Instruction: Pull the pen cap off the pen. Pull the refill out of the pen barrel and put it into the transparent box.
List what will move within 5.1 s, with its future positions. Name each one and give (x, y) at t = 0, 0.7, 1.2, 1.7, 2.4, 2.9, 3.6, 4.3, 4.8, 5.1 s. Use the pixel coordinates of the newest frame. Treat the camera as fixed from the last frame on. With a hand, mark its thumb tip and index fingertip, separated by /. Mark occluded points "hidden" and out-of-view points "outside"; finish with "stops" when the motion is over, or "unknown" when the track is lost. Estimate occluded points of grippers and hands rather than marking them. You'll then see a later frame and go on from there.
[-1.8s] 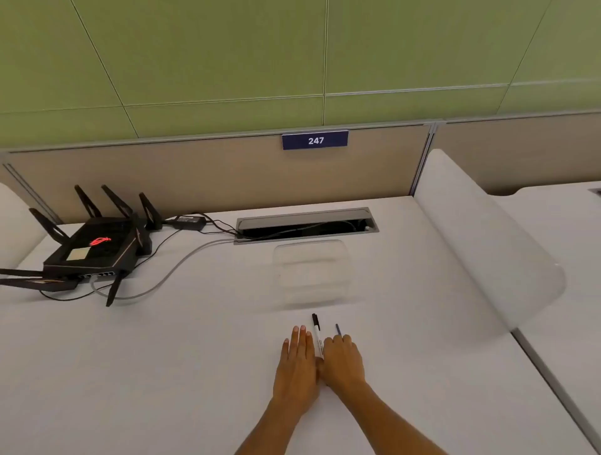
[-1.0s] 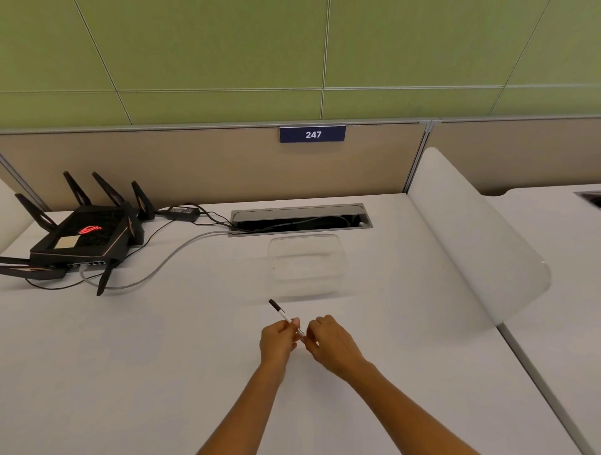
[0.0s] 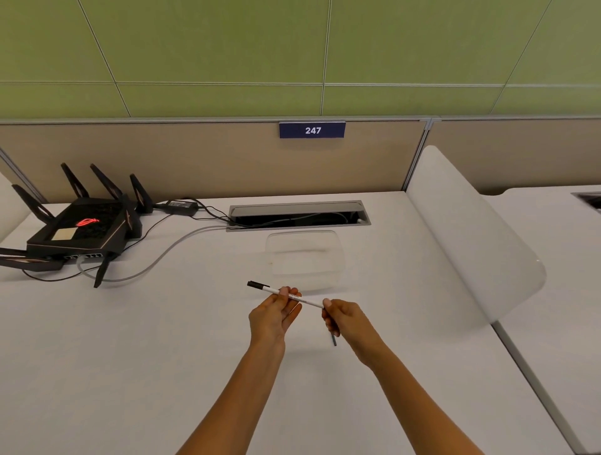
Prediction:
white pen with black tip: (286, 296) (288, 277) (288, 277) (288, 276) (287, 274) (285, 276) (284, 269) (267, 290) (300, 313) (300, 329)
small black pen cap: (327, 301) (331, 286) (328, 286) (328, 287) hidden hidden hidden (367, 324) stops
left hand: (286, 290)/(291, 292) (286, 271)/(291, 273) (286, 270)/(291, 271) (285, 271)/(290, 272) (285, 269)/(289, 270) (282, 269)/(287, 271) (284, 263)/(289, 264) (270, 288)/(274, 287) (301, 313)/(302, 304) (286, 337)/(268, 319)
right hand: (325, 300)/(321, 322) (328, 288)/(327, 290) (329, 281)/(326, 288) (329, 284)/(327, 289) (328, 279)/(323, 290) (326, 283)/(323, 287) (324, 279)/(323, 280) (375, 331)/(375, 327) (300, 325)/(297, 325) (299, 330)/(301, 331)

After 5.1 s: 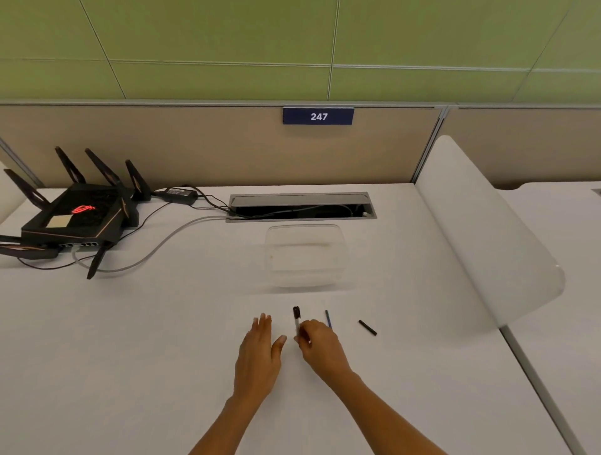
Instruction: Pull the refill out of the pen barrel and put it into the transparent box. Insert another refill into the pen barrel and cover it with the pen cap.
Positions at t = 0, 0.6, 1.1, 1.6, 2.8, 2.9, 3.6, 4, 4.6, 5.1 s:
white pen with black tip: (299, 329) (308, 303) (308, 278) (280, 322) (231, 321) (233, 319) (235, 320) (243, 317) (252, 316) (257, 314)
blue pen refill: hidden (289, 335) (298, 328) (298, 328) (273, 287) (275, 265) stops
blue pen refill: (330, 323) (330, 323) (330, 323) (330, 323) (330, 323) (330, 323) (330, 323) (330, 323) (328, 323) (312, 321)
left hand: (283, 339)/(265, 318) (277, 366)/(258, 345) (277, 363)/(260, 342) (278, 326)/(278, 321) (231, 318)/(234, 318) (233, 317)/(235, 316) (235, 320)/(237, 318) (243, 316)/(246, 316) (251, 315)/(255, 315) (254, 313)/(258, 314)
right hand: (297, 331)/(299, 332) (298, 319)/(299, 315) (302, 298)/(304, 299) (292, 347)/(297, 348) (279, 286)/(281, 285) (277, 263)/(279, 264) (278, 255)/(282, 252) (300, 243)/(302, 248) (331, 324)/(333, 328) (314, 328)/(311, 325)

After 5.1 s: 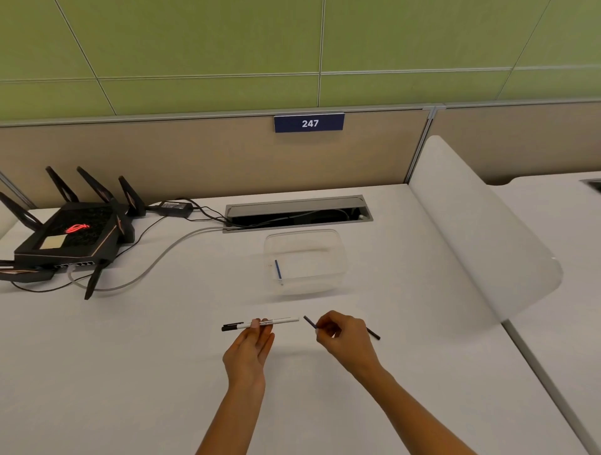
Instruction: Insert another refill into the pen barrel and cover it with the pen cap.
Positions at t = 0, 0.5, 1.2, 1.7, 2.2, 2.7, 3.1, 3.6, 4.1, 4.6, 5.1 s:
white pen with black tip: (260, 324) (266, 319) (277, 322) (277, 319) (275, 318) (279, 315) stops
small black pen cap: (372, 333) (372, 333) (372, 333) (370, 331) (348, 313) (324, 308) (324, 309) (325, 316) (323, 309) (322, 311) (325, 314)
blue pen refill: (316, 327) (319, 322) (315, 310) hidden hidden hidden hidden hidden hidden hidden hidden
left hand: (257, 323)/(262, 324) (263, 318)/(269, 319) (272, 324)/(278, 324) (273, 321)/(279, 322) (272, 320)/(277, 320) (276, 317)/(281, 318) (276, 315)/(281, 315) (279, 315)/(285, 314) (275, 311)/(280, 310) stops
right hand: (319, 335)/(316, 332) (323, 328)/(319, 326) (305, 311)/(308, 300) (376, 330)/(376, 326) (351, 318)/(347, 315) (327, 311)/(322, 306) (329, 310)/(323, 308) (318, 304)/(322, 320) (324, 305)/(321, 310) (325, 311)/(321, 315) (329, 310)/(327, 307)

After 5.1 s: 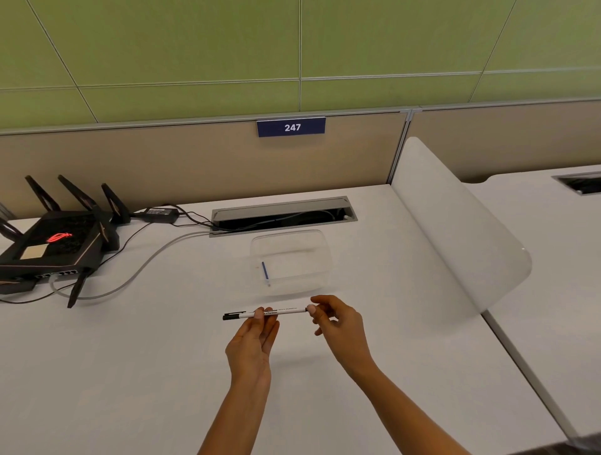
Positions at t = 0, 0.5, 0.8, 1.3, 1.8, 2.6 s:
white pen with black tip: (265, 313) (277, 314) (290, 309) (287, 309) (288, 316) (303, 334)
small black pen cap: (308, 310) (321, 303) (332, 299) (328, 305) (321, 329) (310, 365)
left hand: (260, 313)/(265, 311) (276, 313)/(277, 312) (288, 310)/(289, 308) (285, 310)/(287, 309) (293, 318)/(296, 320) (298, 332)/(304, 331)
right hand: (312, 306)/(310, 304) (316, 306)/(322, 300) (310, 303)/(332, 297) (312, 304)/(326, 303) (301, 321)/(301, 323) (302, 334)/(305, 343)

